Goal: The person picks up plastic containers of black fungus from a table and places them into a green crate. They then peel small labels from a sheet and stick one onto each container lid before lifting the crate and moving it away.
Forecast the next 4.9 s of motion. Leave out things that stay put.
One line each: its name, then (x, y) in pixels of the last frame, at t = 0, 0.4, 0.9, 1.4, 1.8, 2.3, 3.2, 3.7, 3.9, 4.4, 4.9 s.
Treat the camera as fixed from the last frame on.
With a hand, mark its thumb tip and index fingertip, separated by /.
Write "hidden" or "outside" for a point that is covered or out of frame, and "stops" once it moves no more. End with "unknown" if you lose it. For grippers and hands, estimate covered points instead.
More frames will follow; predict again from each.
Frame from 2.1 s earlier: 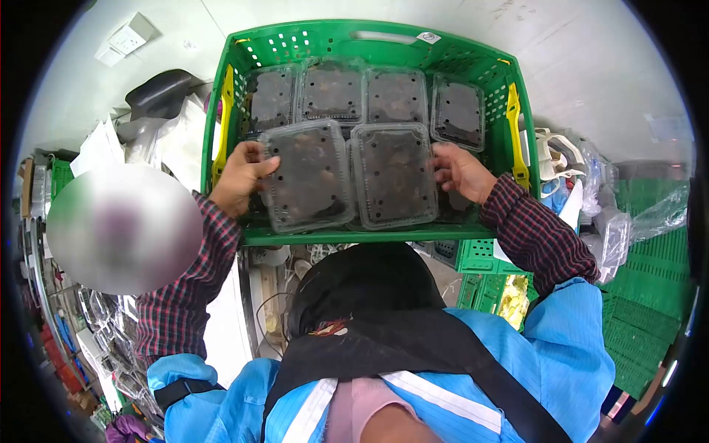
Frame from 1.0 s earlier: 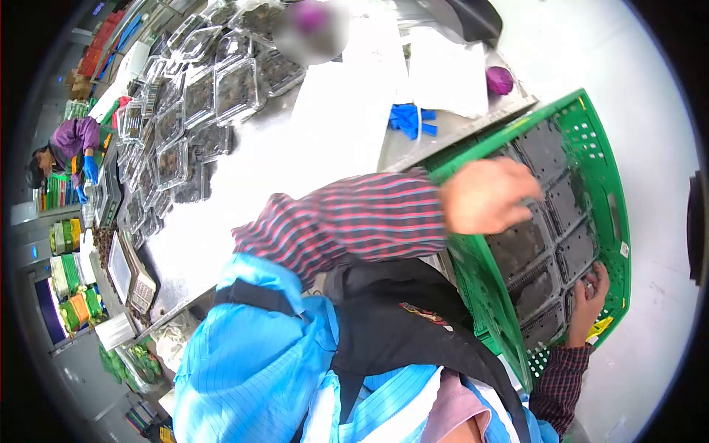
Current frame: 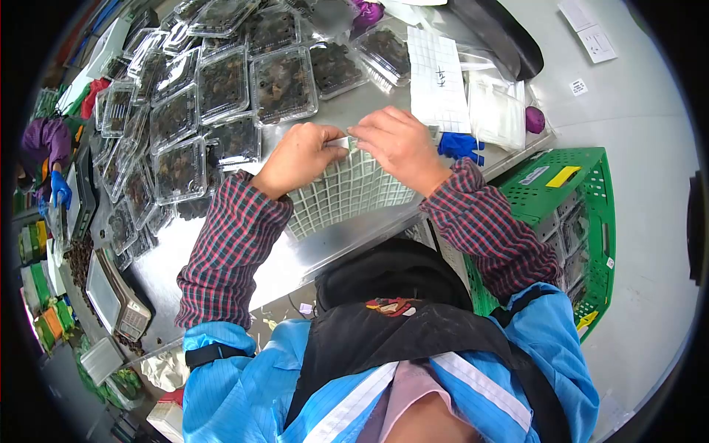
sheet of small green labels: (349, 186) (326, 214) (341, 216) (404, 246) (518, 276) (618, 329) (591, 289) (598, 295) (599, 300) (590, 297) (586, 297)
small green and white label: hidden hidden hidden hidden hidden hidden (593, 230) (589, 216) stops
left hand: (343, 152)/(341, 142) (321, 171)/(331, 164) (334, 173)/(334, 165) (402, 171)/(398, 171) (517, 196)/(518, 194) (626, 243)/(624, 239) (587, 251)/(586, 247) (595, 251)/(593, 247) (596, 255)/(594, 251) (587, 248)/(585, 245) (586, 255)/(578, 250)
right hand: (364, 146)/(357, 135) (358, 161)/(348, 152) (356, 165)/(339, 123) (421, 183)/(421, 164) (511, 211)/(547, 201) (623, 266)/(650, 277) (597, 231)/(612, 216) (597, 253)/(608, 242) (604, 275)/(611, 269) (602, 276)/(606, 267) (584, 260)/(591, 255)

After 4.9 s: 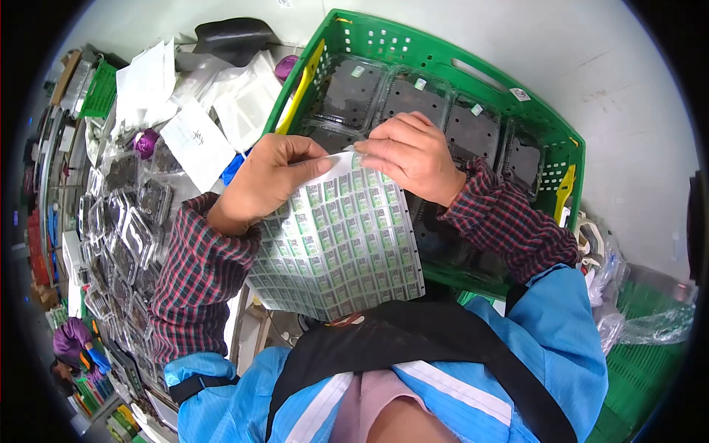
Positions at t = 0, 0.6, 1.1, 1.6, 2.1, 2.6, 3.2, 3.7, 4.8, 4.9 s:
sheet of small green labels: (338, 236) (331, 247) (347, 242) (360, 238) (376, 242) (385, 243) (362, 242) (341, 250) (326, 264) (322, 267)
small green and white label: hidden hidden hidden (331, 148) (345, 144) (351, 146) (342, 153) (344, 149) (361, 152) (354, 160)
left hand: (332, 167)/(329, 170) (317, 177)/(318, 179) (335, 166)/(327, 159) (331, 161)/(318, 168) (349, 157)/(343, 161) (354, 162)/(352, 163) (343, 168)/(336, 173) (335, 177)/(334, 167) (321, 201)/(330, 152) (316, 203)/(325, 154)
right hand: (370, 164)/(367, 150) (356, 166)/(348, 153) (361, 167)/(346, 143) (404, 141)/(401, 110) (542, 148)/(541, 146) (541, 145)/(539, 145) (526, 132)/(531, 119) (353, 151)/(353, 139) (352, 199)/(324, 160) (347, 200)/(321, 165)

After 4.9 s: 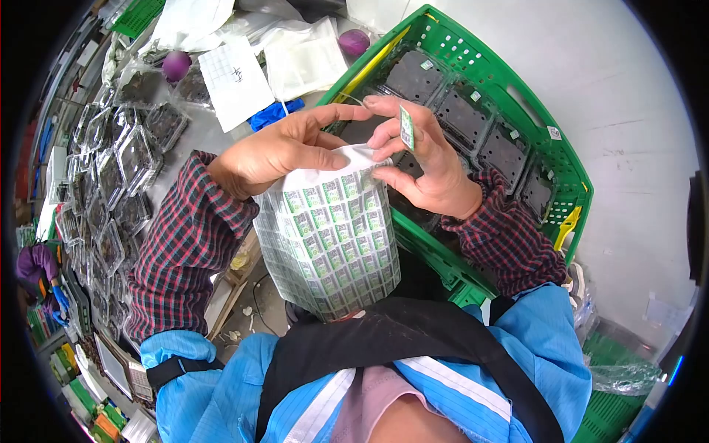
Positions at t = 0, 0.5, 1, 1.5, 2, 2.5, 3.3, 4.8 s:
sheet of small green labels: (330, 233) (308, 230) (310, 225) (324, 228) (322, 230) (221, 151) hidden (205, 170)
clear plastic container of black fungus: hidden hidden hidden hidden hidden (127, 343) (138, 336) (128, 308)
clear plastic container of black fungus: hidden hidden hidden hidden hidden (161, 330) (161, 330) (139, 317)
clear plastic container of black fungus: hidden hidden hidden hidden hidden (126, 171) (124, 231) (123, 257)
clear plastic container of black fungus: hidden hidden hidden hidden hidden hidden (127, 264) (121, 285)
small green and white label: hidden (398, 92) (432, 162) stops
small green and white label: hidden (400, 54) (447, 135) (476, 201) stops
small green and white label: (407, 128) (431, 33) (418, 108) (494, 158) (509, 237) hidden hidden hidden
left hand: (347, 162)/(366, 118) (292, 173)/(305, 134) (280, 169)/(294, 133) (301, 164)/(317, 126) (278, 171)/(298, 132) (174, 167)/(159, 162) (137, 340)/(140, 345) (125, 322)/(129, 309)
right hand: (376, 170)/(387, 116) (395, 109)/(424, 46) (436, 157)/(432, 108) (493, 202)/(504, 174) (515, 234)/(531, 215) (397, 150)/(397, 134) (104, 245)/(109, 231) (112, 270)/(116, 249)

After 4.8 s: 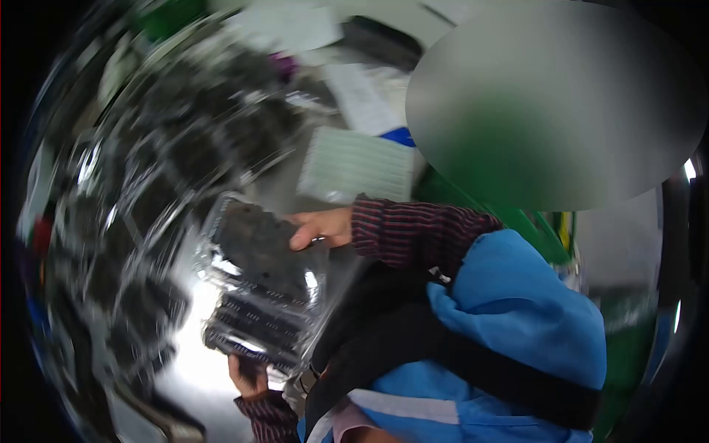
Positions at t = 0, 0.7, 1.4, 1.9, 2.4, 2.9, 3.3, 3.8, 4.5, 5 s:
clear plastic container of black fungus: (253, 330) (555, 139) (521, 122) (521, 127) hidden hidden hidden hidden hidden (506, 123)
clear plastic container of black fungus: (246, 349) (532, 156) (527, 145) stops
clear plastic container of black fungus: (264, 246) (562, 155) (539, 161) (552, 188) hidden hidden hidden hidden hidden (556, 188)
clear plastic container of black fungus: (266, 286) (553, 167) stops
clear plastic container of black fungus: hidden hidden hidden hidden (213, 293) (140, 312) (144, 303) (165, 306) (275, 312) (501, 150)
clear plastic container of black fungus: hidden hidden hidden hidden (302, 127) (231, 152) (206, 195) (207, 250) (288, 249) (546, 156)
left hand: (232, 358)/(236, 338) (541, 124)/(537, 128) (510, 110)/(508, 90) (512, 103)/(517, 99) (505, 135)/(500, 120) (141, 314)/(118, 325) (153, 304)/(126, 314) (178, 309)/(151, 308) (265, 335)/(242, 317) (464, 139)/(444, 118)
right hand: (296, 247)/(265, 229) (573, 167)/(565, 163) (556, 168)/(553, 168) (563, 194)/(566, 191) (540, 158)/(539, 143) (263, 138)/(268, 124) (244, 173)/(236, 162) (219, 236)/(224, 215) (291, 240)/(274, 229) (548, 157)/(527, 151)

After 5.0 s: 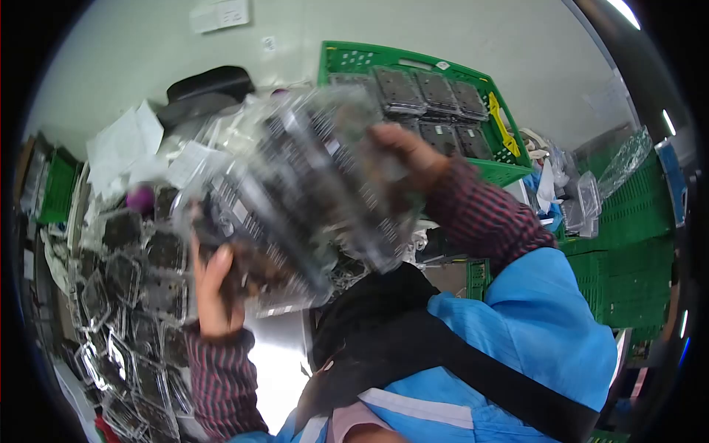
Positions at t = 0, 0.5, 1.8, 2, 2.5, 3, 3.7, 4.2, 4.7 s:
sheet of small green labels: (243, 248) (243, 248) (243, 248) (262, 242) (252, 244) (263, 265) (254, 257) (268, 268) (276, 283)
clear plastic container of black fungus: (260, 238) (431, 124) (367, 127) (358, 130) stops
clear plastic container of black fungus: (343, 166) (475, 129) (498, 140) (491, 143) stops
left hand: (225, 253)/(216, 218) (430, 108)/(419, 107) (369, 119)/(363, 89) (243, 219)/(224, 213) (235, 276)/(230, 276) (225, 314)/(217, 320) (217, 295)/(199, 285) (204, 300)/(206, 302) (225, 289)/(225, 289)
right hand: (380, 130)/(350, 141) (482, 121)/(471, 127) (496, 131)/(497, 107) (471, 117)/(467, 97) (257, 239)/(235, 235) (233, 232)/(217, 202) (242, 218)/(229, 208) (242, 212)/(238, 205) (215, 281)/(210, 278)

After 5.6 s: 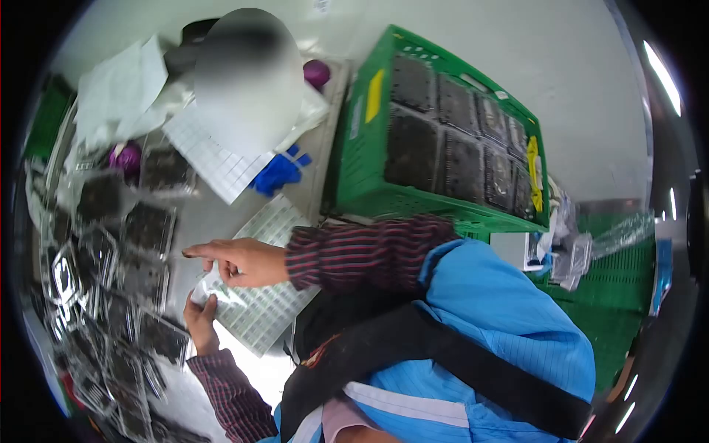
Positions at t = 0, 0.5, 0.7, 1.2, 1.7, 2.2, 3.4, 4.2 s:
sheet of small green labels: (257, 282) (259, 271) (259, 271) (259, 271) (259, 271) (259, 271) (269, 273) (276, 286)
small green and white label: hidden (421, 67) (438, 57) (458, 93) (458, 93) hidden hidden hidden
small green and white label: hidden (419, 21) (444, 24) (493, 79) (516, 126) hidden hidden hidden
left hand: (214, 297)/(204, 284) (229, 260)/(210, 245) (271, 242)/(253, 226) (312, 206)/(298, 195) (303, 221)/(292, 213) (215, 309)/(184, 298) (227, 266)/(211, 250) (237, 265)/(237, 260)
right hand: (234, 276)/(191, 252) (433, 63)/(426, 22) (448, 60)/(444, 26) (498, 103)/(495, 81) (518, 125)/(523, 122) (464, 116)/(462, 108) (233, 243)/(206, 221) (243, 253)/(212, 248)

